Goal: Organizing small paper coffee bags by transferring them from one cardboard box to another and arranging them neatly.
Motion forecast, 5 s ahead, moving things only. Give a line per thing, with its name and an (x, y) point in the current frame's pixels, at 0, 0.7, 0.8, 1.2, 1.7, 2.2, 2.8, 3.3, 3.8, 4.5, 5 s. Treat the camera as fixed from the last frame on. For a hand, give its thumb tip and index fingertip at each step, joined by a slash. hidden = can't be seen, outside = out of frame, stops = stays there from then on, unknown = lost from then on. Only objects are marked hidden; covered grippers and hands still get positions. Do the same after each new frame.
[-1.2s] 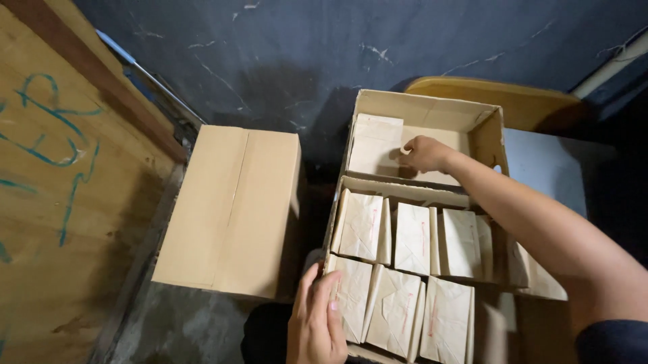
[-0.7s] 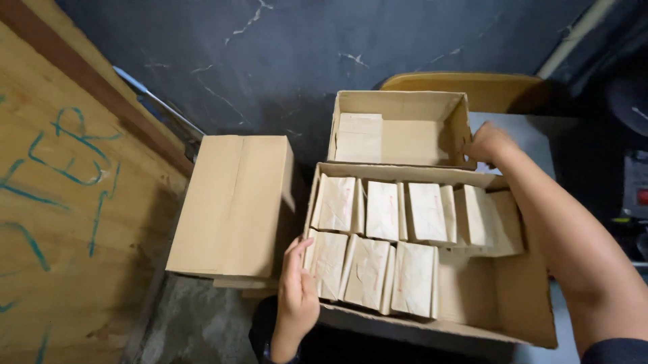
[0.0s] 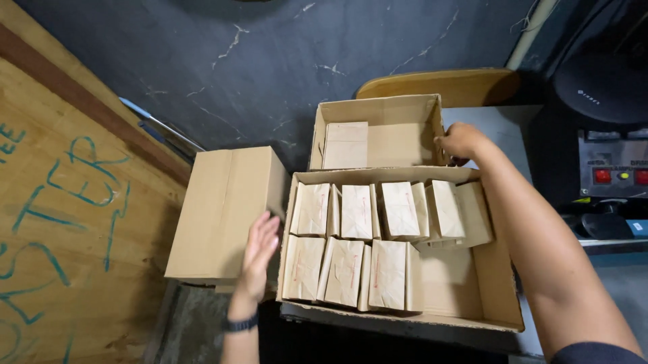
large cardboard box of paper coffee bags: (397, 248) (394, 245) (393, 245) (392, 242) (392, 238) (394, 239) (394, 234) (393, 232) (386, 233) (382, 230) (388, 234)
left hand: (277, 238)/(271, 212) (303, 188)/(309, 160) (302, 187)/(310, 160) (301, 190)/(310, 162) (300, 189)/(310, 165) (300, 190)/(311, 168) (301, 190)/(312, 169) (302, 187)/(307, 171) (272, 251)/(292, 240) (269, 255)/(283, 245) (291, 258)/(284, 252)
right hand: (436, 141)/(448, 147) (447, 149)/(448, 145) (448, 150)/(449, 145) (445, 145)/(449, 139) (450, 138)/(454, 140) (469, 145)/(452, 152) (453, 151)/(450, 146) (472, 158)/(457, 151) (542, 284)/(537, 272) (530, 264)/(566, 271) (541, 272)/(562, 268)

